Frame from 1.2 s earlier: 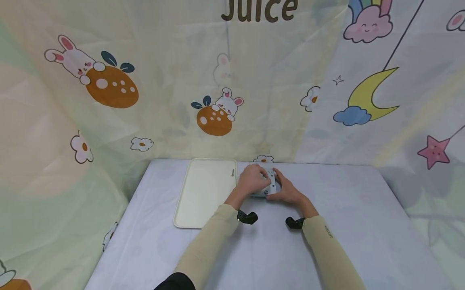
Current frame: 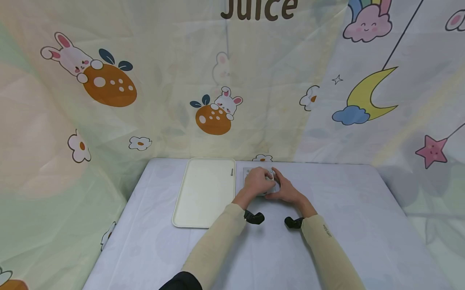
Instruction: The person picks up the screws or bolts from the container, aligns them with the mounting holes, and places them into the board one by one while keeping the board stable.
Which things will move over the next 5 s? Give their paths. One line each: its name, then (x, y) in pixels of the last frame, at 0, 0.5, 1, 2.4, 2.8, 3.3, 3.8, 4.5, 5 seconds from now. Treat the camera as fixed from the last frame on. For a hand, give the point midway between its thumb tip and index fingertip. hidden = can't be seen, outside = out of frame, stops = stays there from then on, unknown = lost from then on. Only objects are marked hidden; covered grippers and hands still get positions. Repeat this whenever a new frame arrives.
small metal screw: (268, 177) (243, 176) (217, 180) (229, 171) (229, 171) (225, 170) (238, 165) (261, 161) (263, 164)
left hand: (274, 182) (250, 176) (223, 181) (229, 174) (228, 174) (230, 172) (244, 167) (267, 163) (272, 166)

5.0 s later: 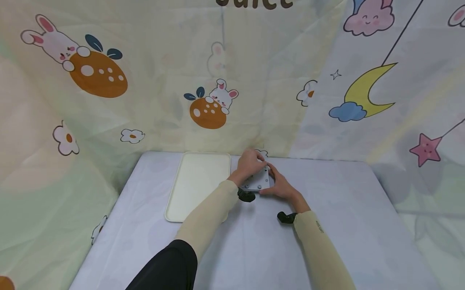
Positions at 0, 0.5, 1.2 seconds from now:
small metal screw: (258, 159) (260, 162) (231, 173)
left hand: (267, 162) (265, 162) (239, 173)

